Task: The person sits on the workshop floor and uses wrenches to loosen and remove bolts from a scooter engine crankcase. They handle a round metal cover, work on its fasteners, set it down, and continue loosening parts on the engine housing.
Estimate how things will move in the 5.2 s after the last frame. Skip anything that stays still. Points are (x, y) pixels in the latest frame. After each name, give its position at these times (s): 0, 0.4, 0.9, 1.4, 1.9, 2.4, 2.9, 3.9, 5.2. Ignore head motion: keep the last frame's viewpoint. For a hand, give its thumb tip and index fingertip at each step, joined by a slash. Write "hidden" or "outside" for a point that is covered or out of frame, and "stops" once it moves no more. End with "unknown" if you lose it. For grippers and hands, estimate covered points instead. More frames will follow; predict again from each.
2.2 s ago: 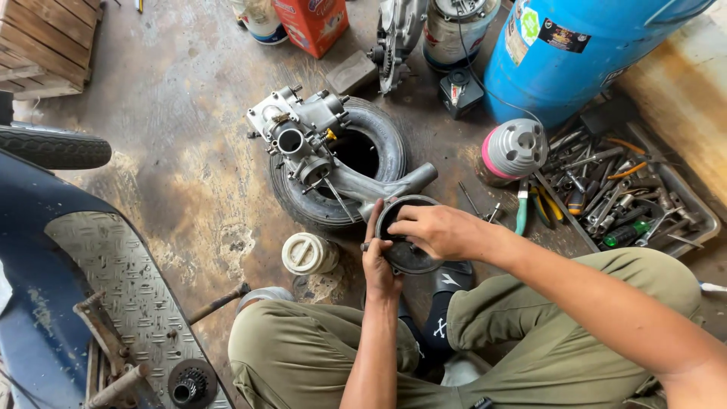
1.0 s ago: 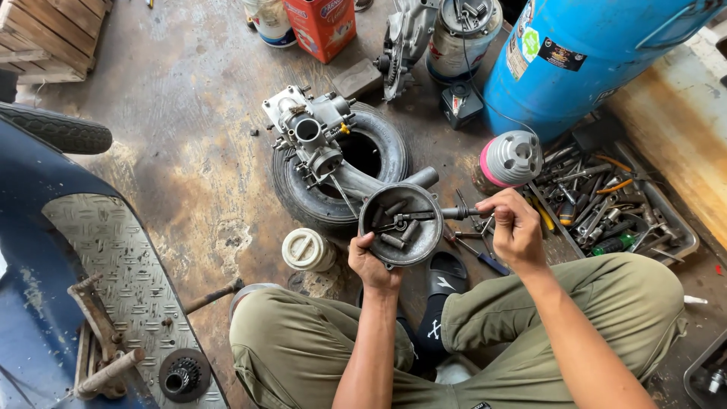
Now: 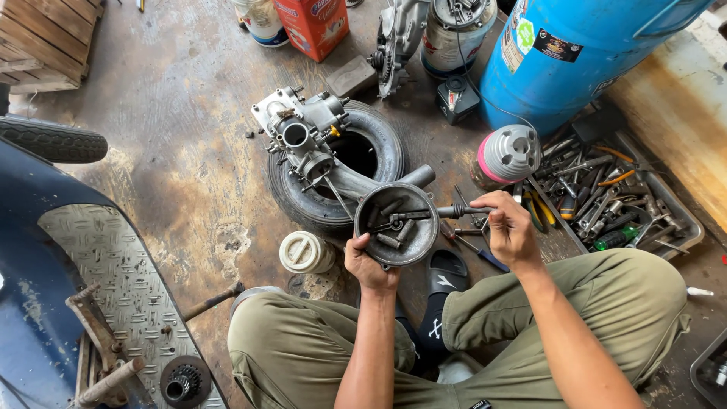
left hand: (365, 240)/(362, 210) (365, 241)/(363, 211) (365, 241)/(362, 211) (363, 242)/(361, 211) (366, 243)/(362, 208) (366, 243)/(361, 206) (366, 243)/(362, 205) (377, 244)/(365, 201) (379, 247)/(368, 203)
right hand: (498, 212)/(470, 204) (498, 208)/(471, 206) (497, 205)/(471, 210) (495, 200)/(471, 210) (494, 196)/(470, 213) (493, 196)/(470, 211) (493, 198)/(469, 212) (495, 192)/(472, 216) (496, 191)/(475, 219)

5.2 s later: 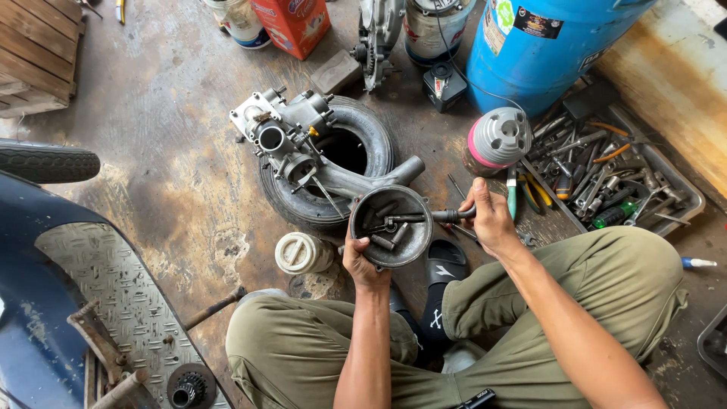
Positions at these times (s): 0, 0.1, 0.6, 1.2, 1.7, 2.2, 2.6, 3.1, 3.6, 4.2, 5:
round metal clutch cover with lever: (390, 226) (390, 226) (389, 226) (389, 226) (387, 225) (378, 222) (380, 222) (375, 222) (375, 223) (380, 225) (381, 227)
small steel socket: (386, 209) (386, 209) (386, 208) (386, 209) (383, 208) (372, 206) (376, 205) (370, 206) (370, 206) (375, 206) (378, 208)
small steel socket: (400, 233) (399, 233) (399, 232) (399, 233) (398, 232) (388, 229) (391, 229) (386, 229) (386, 229) (389, 231) (390, 234)
small steel socket: (383, 242) (382, 242) (381, 241) (381, 241) (379, 241) (370, 238) (374, 238) (368, 238) (368, 239) (371, 241) (372, 243)
small dark steel socket: (368, 218) (368, 218) (368, 217) (368, 217) (365, 217) (355, 215) (359, 214) (353, 215) (353, 216) (357, 216) (359, 218)
left hand: (368, 245)/(354, 202) (369, 243)/(355, 200) (367, 243)/(351, 202) (367, 241)/(356, 202) (363, 238)/(354, 203) (350, 238)/(346, 213) (354, 239)/(349, 209) (349, 240)/(343, 213) (347, 239)/(342, 212) (356, 241)/(348, 194) (356, 245)/(347, 195)
right hand: (482, 179)/(462, 209) (480, 178)/(461, 209) (480, 177)/(461, 207) (484, 180)/(464, 209) (482, 182)/(460, 208) (430, 227)/(449, 203) (457, 198)/(447, 198) (489, 184)/(463, 189) (466, 203)/(443, 199) (471, 184)/(448, 207) (476, 189)/(450, 212)

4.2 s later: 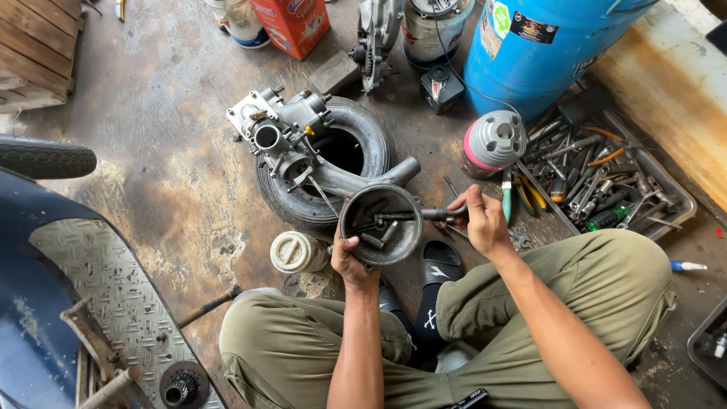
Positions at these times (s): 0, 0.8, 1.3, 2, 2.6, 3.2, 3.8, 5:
round metal clutch cover with lever: (381, 225) (381, 228) (371, 223) (380, 225) (389, 221) (391, 227) stops
small steel socket: (376, 207) (379, 208) (367, 206) (376, 208) (392, 207) hidden hidden hidden
small dark steel socket: (358, 216) (360, 218) (350, 214) (359, 218) (373, 203) hidden hidden hidden
left hand: (356, 241)/(349, 195) (356, 244)/(349, 195) (343, 244)/(338, 212) (349, 233)/(350, 207) (320, 230)/(362, 187) (349, 228)/(376, 207) (355, 228)/(381, 208) (351, 222)/(382, 209)
right hand: (472, 186)/(448, 208) (476, 191)/(450, 214) (490, 188)/(471, 179) (433, 214)/(427, 201) (453, 258)/(444, 236) (390, 223)/(376, 206) (402, 228)/(390, 213) (402, 236)/(396, 228)

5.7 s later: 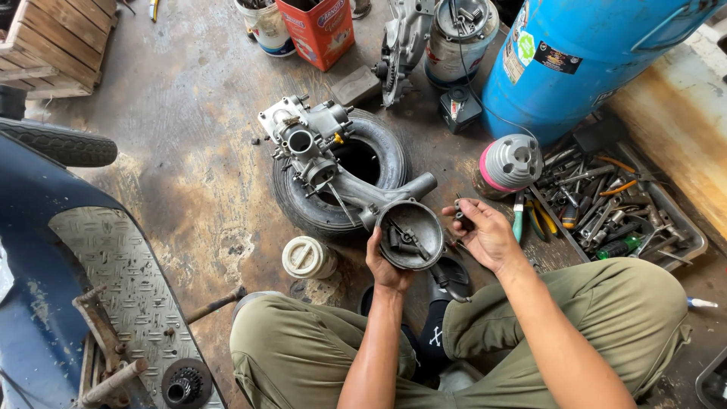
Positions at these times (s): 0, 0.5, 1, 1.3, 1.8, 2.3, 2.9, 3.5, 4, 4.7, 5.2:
round metal clutch cover with lever: (410, 235) (410, 213) (421, 203) (427, 205) (432, 179) (427, 163) (429, 167) (428, 161) (428, 161) (437, 143) (433, 139)
small steel socket: (466, 220) (483, 168) (455, 193) hidden hidden hidden hidden hidden hidden hidden hidden
small steel socket: (408, 248) (409, 226) (420, 215) (425, 217) (479, 163) hidden hidden hidden hidden hidden hidden
small steel socket: (393, 237) (394, 215) (405, 204) (411, 206) (417, 182) (413, 166) (416, 169) (415, 164) (415, 163) (423, 144) (421, 142)
left hand: (371, 231)/(393, 216) (368, 209)/(393, 194) (373, 191)/(407, 181) (377, 190)/(415, 184) (392, 172)/(418, 162) (390, 158)/(413, 147) (392, 162)/(413, 152) (392, 157)/(414, 146) (391, 155)/(415, 146) (398, 136)/(420, 127) (396, 132)/(418, 123)
right hand: (465, 202)/(459, 201) (479, 168)/(475, 157) (439, 205)/(433, 199) (435, 225)/(441, 216) (472, 171)/(474, 166) (486, 130)/(490, 127) (474, 131)/(482, 126) (486, 124)/(488, 119) (486, 115)/(483, 108) (476, 111)/(474, 107) (478, 119)/(478, 118)

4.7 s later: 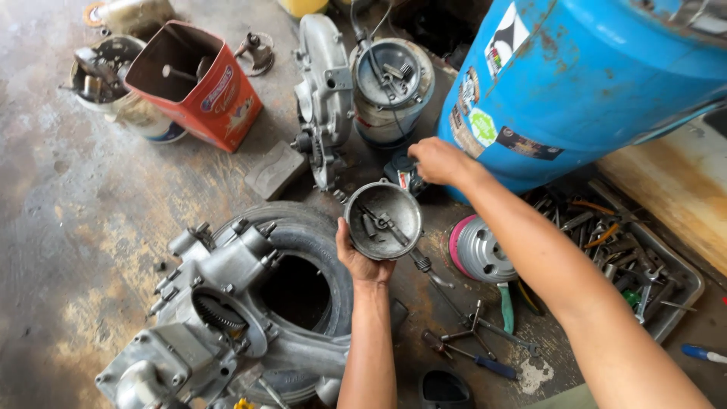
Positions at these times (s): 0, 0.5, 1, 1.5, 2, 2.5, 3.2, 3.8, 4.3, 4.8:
small steel socket: (368, 225) (365, 221) (366, 221) (368, 220) (368, 221) (367, 221) (369, 221) (376, 197) (384, 173) hidden
left hand: (336, 224)/(360, 203) (332, 219)/(356, 197) (334, 218)/(359, 197) (336, 217)/(360, 196) (337, 217)/(360, 196) (336, 218)/(360, 197) (336, 218)/(361, 197) (333, 212)/(364, 195) (324, 213)/(351, 192) (328, 216)/(354, 197)
right hand: (420, 166)/(416, 160) (423, 169)/(423, 167) (421, 163)/(422, 161) (422, 171)/(423, 169) (415, 173)/(416, 164) (420, 176)/(419, 168) (424, 181)/(420, 171) (375, 230)/(370, 214) (376, 182)/(375, 167) (398, 172)/(397, 163)

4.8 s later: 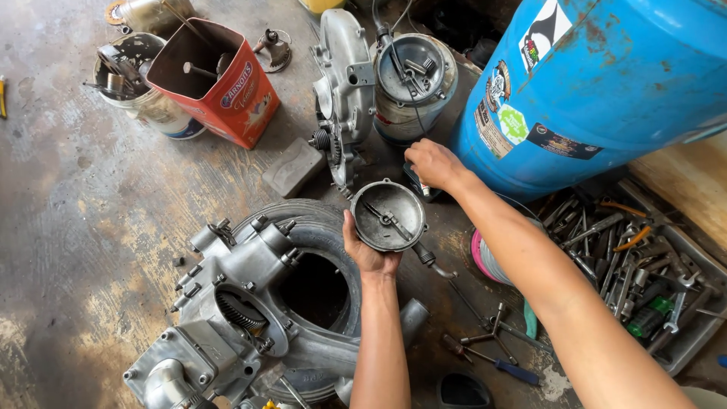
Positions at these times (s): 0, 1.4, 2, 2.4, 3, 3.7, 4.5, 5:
round metal clutch cover with lever: (387, 216) (394, 213) (378, 210) (382, 212) (412, 292) (411, 353) (531, 361) (523, 378)
left hand: (342, 215)/(367, 195) (347, 208)/(377, 193) (334, 211)/(357, 190) (334, 213)/(359, 191) (341, 305)/(367, 227) (368, 392)/(366, 338) (400, 378)/(405, 355) (406, 333)/(409, 295)
right hand: (413, 169)/(411, 160) (388, 222)/(399, 225) (428, 163)/(428, 165) (431, 158)/(431, 156) (498, 356)/(478, 274) outside/(468, 340) outside outside

